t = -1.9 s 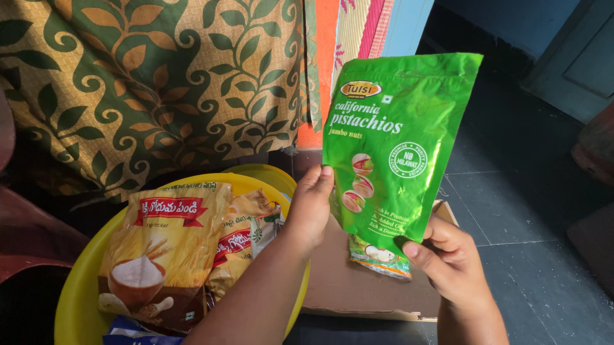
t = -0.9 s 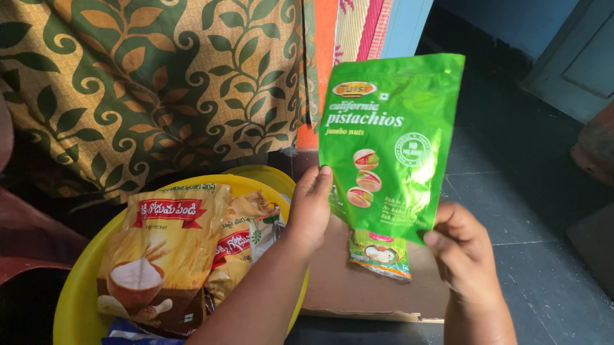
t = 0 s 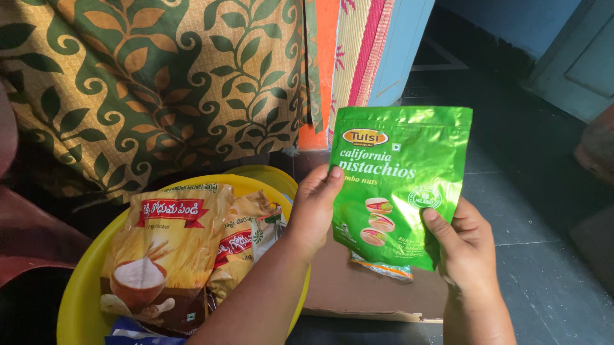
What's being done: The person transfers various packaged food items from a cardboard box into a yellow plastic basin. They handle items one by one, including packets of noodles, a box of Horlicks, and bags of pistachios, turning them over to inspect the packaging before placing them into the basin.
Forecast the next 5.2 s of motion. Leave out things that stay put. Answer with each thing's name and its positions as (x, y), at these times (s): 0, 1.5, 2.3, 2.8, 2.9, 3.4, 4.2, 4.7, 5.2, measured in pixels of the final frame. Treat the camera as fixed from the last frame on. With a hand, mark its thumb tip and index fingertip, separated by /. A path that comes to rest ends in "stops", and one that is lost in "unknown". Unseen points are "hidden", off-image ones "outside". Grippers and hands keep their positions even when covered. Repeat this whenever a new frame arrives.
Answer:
green Tulsi pistachio pouch: (398, 184) (382, 191) (365, 188) (377, 171) (371, 168) (349, 154) (164, 292) (166, 289) (155, 286)
left hand: (339, 171)/(352, 169) (342, 175)/(373, 173) (314, 164)/(353, 160) (350, 184)/(341, 159) (345, 182)/(335, 153) (294, 173)/(279, 137) (199, 313)/(161, 260) (198, 307)/(164, 262) (204, 322)/(159, 272)
right hand: (428, 210)/(423, 193) (355, 241)/(373, 188) (407, 219)/(399, 218) (413, 209)/(405, 208) (408, 213)/(401, 205) (372, 223)/(371, 211) outside/(228, 276) outside outside

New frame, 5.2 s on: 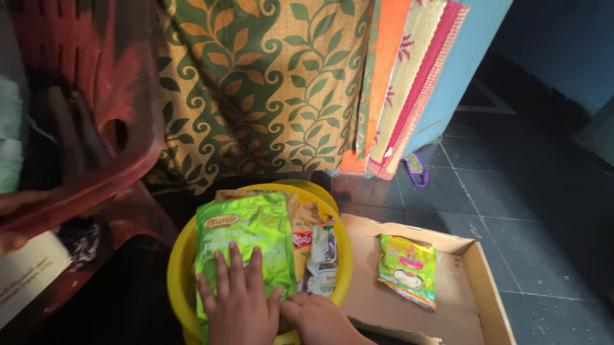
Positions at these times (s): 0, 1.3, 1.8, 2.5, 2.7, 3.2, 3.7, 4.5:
green Tulsi pistachio pouch: (246, 254) (275, 234) stops
small yellow-green idli ravva packet: (408, 269) (408, 269) (417, 262) (413, 262) (413, 264) (411, 266) (410, 265) (438, 235)
left hand: (280, 287)/(255, 243) (405, 295)/(403, 265) (417, 268)/(418, 231) (410, 249)/(391, 224) (405, 241)/(386, 223) (407, 238)/(388, 220) (410, 242)/(393, 222) (405, 232)/(381, 213)
right hand: (292, 323)/(287, 315) (415, 246)/(412, 246) (398, 284)/(410, 278) (411, 296)/(442, 294) (416, 298)/(444, 298) (419, 286)/(424, 302) (412, 271)/(414, 285) (461, 263)/(452, 243)

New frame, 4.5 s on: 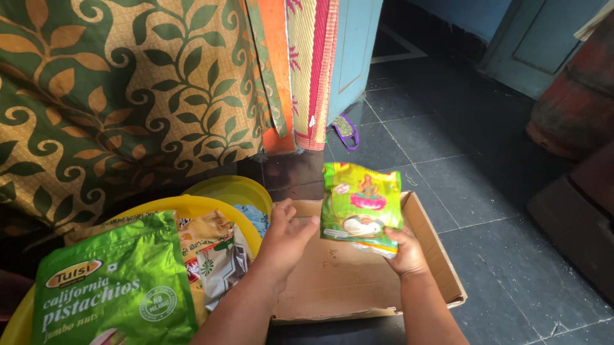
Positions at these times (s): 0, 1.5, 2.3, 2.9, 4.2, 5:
small yellow-green idli ravva packet: (361, 206) (323, 201) (338, 211) (320, 234) (316, 239) (316, 243)
left hand: (315, 220)/(289, 202) (312, 216)/(305, 199) (293, 202)/(279, 177) (300, 209)/(303, 210) (302, 207)/(301, 213) (305, 212)/(302, 215)
right hand: (388, 230)/(378, 209) (372, 199)/(348, 196) (366, 230)/(364, 194) (356, 219)/(360, 182) (375, 228)/(383, 228) (377, 214)/(361, 204)

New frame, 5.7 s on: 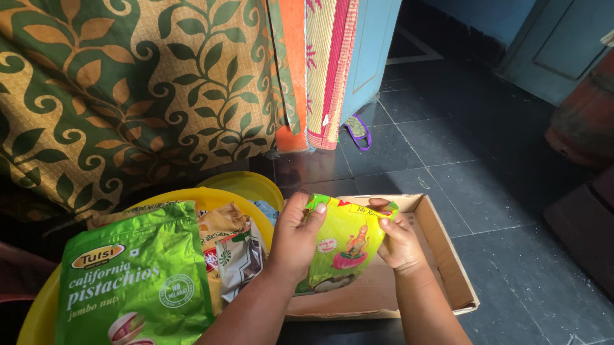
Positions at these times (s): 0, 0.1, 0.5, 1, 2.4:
small yellow-green idli ravva packet: (343, 243) (345, 245) (351, 223) (331, 208) (352, 235)
left hand: (324, 206)/(325, 206) (321, 205)/(325, 205) (321, 204)/(303, 190) (336, 216)/(337, 216) (331, 214)/(324, 205)
right hand: (384, 220)/(373, 207) (387, 219)/(379, 205) (372, 203)/(374, 202) (323, 233)/(327, 223) (361, 205)/(370, 211)

